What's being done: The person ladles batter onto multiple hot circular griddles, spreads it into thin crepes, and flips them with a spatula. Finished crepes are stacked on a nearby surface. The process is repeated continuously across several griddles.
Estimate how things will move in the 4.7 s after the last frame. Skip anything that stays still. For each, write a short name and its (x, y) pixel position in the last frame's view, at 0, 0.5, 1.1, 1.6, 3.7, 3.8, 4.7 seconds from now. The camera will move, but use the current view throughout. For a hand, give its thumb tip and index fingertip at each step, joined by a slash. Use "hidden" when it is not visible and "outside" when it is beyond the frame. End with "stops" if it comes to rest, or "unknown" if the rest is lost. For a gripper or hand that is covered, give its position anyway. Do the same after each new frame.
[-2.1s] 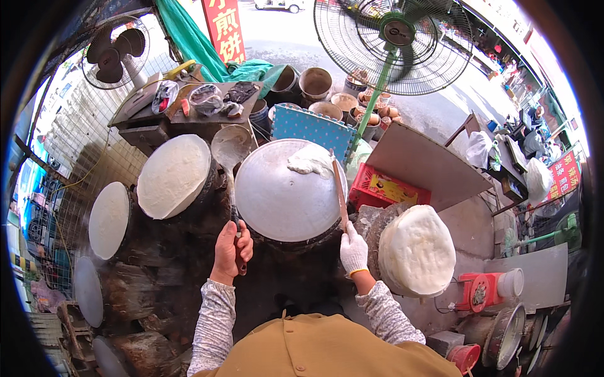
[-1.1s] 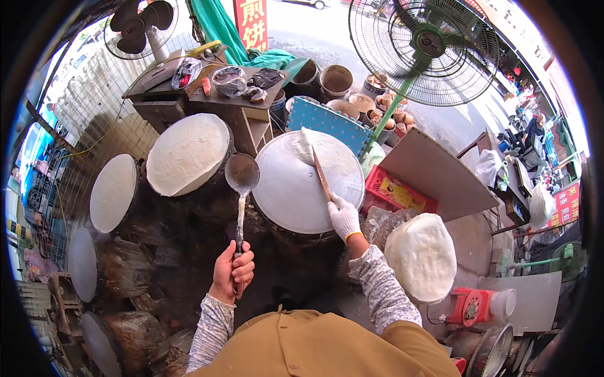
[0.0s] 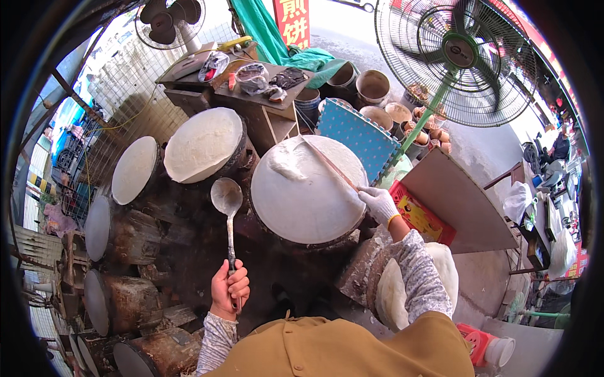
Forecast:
metal ladle with black handle: (230, 233) (237, 239) (225, 252) (217, 256) (233, 253) (234, 253) (239, 256)
long wooden spreading spatula: (331, 165) (309, 175) (316, 211) (327, 227) (322, 226) (316, 232) (351, 188)
left hand: (227, 259)/(235, 266) (233, 265)/(242, 271) (224, 281)/(234, 287) (217, 285)/(227, 291) (225, 279)/(234, 287) (227, 278)/(237, 286) (233, 284)/(244, 292)
right hand: (359, 194)/(357, 190) (348, 195)/(345, 193) (365, 217)/(360, 215) (375, 238)/(370, 235) (353, 259)/(348, 273) (339, 272)/(337, 285) (365, 227)/(364, 217)

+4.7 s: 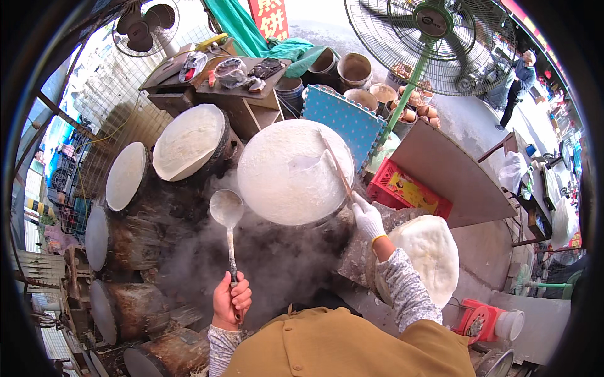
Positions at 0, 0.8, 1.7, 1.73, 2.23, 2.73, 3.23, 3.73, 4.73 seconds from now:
metal ladle with black handle: (230, 243) (261, 234) (303, 199) (302, 201) (144, 290) outside outside outside outside
long wooden spreading spatula: (337, 167) (348, 168) (307, 195) (304, 194) (296, 204) (198, 350) outside outside outside
left hand: (227, 271)/(238, 278) (251, 257)/(259, 267) (317, 207)/(326, 215) (312, 208)/(321, 215) (164, 333)/(177, 347) outside outside outside outside
right hand: (355, 204)/(354, 194) (357, 200)/(357, 192) (329, 242)/(327, 238) (328, 241)/(324, 238) (333, 226)/(330, 214) (239, 351)/(226, 341) (230, 376)/(229, 374) outside/(241, 375) outside

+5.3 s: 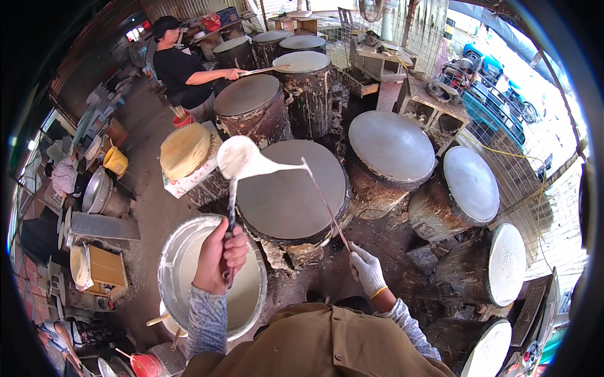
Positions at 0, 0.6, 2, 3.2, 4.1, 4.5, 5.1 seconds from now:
metal ladle with black handle: (232, 200) (294, 178) (209, 259) (232, 285) (245, 280) (261, 262) (248, 249)
long wooden spreading spatula: (327, 206) (332, 180) (288, 177) (281, 183) (299, 201) (309, 204) (288, 189)
left hand: (226, 217)/(233, 233) (298, 193)/(293, 202) (216, 281)/(224, 282) (244, 304)/(253, 304) (259, 300)/(269, 300) (273, 286)/(286, 287) (260, 280)/(277, 284)
right hand: (354, 255)/(353, 243) (359, 225)/(357, 206) (312, 199)/(309, 191) (319, 186)/(316, 183) (342, 183)/(337, 185) (352, 183)/(347, 185) (338, 214)/(338, 217)

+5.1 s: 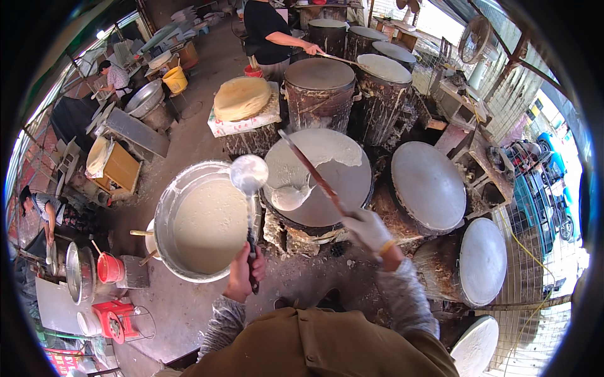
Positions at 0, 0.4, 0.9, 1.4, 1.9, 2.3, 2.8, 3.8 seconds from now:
metal ladle with black handle: (250, 209) (208, 233) (211, 235) (224, 233) (238, 233) (242, 229) (260, 224) (315, 208)
long wooden spreading spatula: (314, 174) (327, 226) (334, 218) (348, 203) (355, 194) (358, 151) (366, 183) (324, 211)
left hand: (246, 242)/(259, 253) (208, 258)/(218, 269) (208, 259)/(219, 271) (221, 256)/(231, 267) (236, 257)/(247, 267) (240, 257)/(253, 265) (252, 252)/(263, 266) (318, 218)/(330, 225)
right hand: (347, 220)/(346, 223) (321, 262)/(321, 267) (327, 252)/(326, 255) (352, 245)/(349, 253) (378, 229)/(377, 238) (375, 181)/(379, 174) (370, 218)/(371, 210) (342, 243)/(338, 239)

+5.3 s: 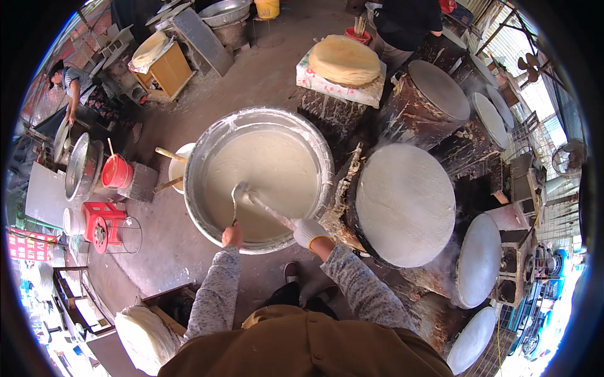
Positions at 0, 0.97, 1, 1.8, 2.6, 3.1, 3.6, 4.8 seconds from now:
metal ladle with black handle: (235, 207) (113, 82) (116, 83) (414, 213) (495, 280) (514, 232) (492, 252) (480, 257)
long wooden spreading spatula: (271, 211) (206, 75) (206, 75) (425, 249) (486, 301) (490, 285) (485, 284) (498, 273)
left hand: (236, 221)/(238, 232) (110, 119)/(126, 140) (117, 125)/(132, 146) (390, 220)/(382, 244) (487, 284)/(477, 292) (498, 247)/(492, 238) (477, 261)/(470, 278) (463, 266)/(459, 283)
right hand: (296, 224)/(298, 224) (276, 151)/(265, 131) (275, 153)/(265, 134) (422, 297)/(432, 286) (457, 327)/(462, 320) (468, 305)/(476, 299) (465, 302)/(469, 297) (484, 295)/(484, 290)

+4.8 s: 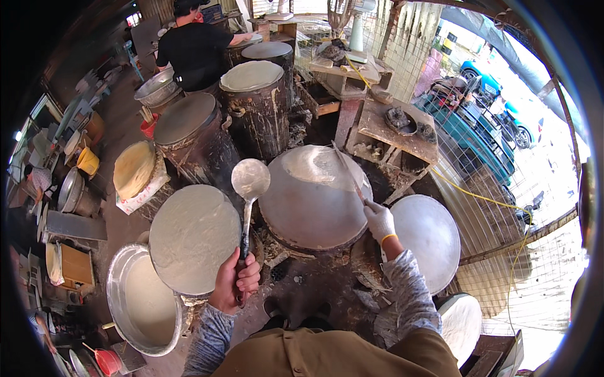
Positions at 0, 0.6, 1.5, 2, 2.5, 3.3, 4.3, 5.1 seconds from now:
metal ladle with black handle: (247, 219) (244, 237) (239, 246) (239, 260) (234, 254) (217, 256) (258, 245) hidden
long wooden spreading spatula: (350, 174) (309, 191) (320, 213) (332, 215) (317, 203) (293, 227) (352, 217) (327, 202)
left hand: (238, 246)/(246, 262) (237, 263)/(246, 276) (237, 271)/(245, 282) (237, 284)/(248, 296) (230, 280)/(239, 293) (213, 280)/(217, 294) (248, 270)/(255, 284) unknown
right hand: (360, 207)/(359, 201) (347, 212)/(343, 209) (362, 219)/(357, 220) (374, 217)/(368, 217) (354, 242)/(351, 242) (293, 272)/(295, 276) (355, 267)/(367, 249) (342, 241)/(343, 232)

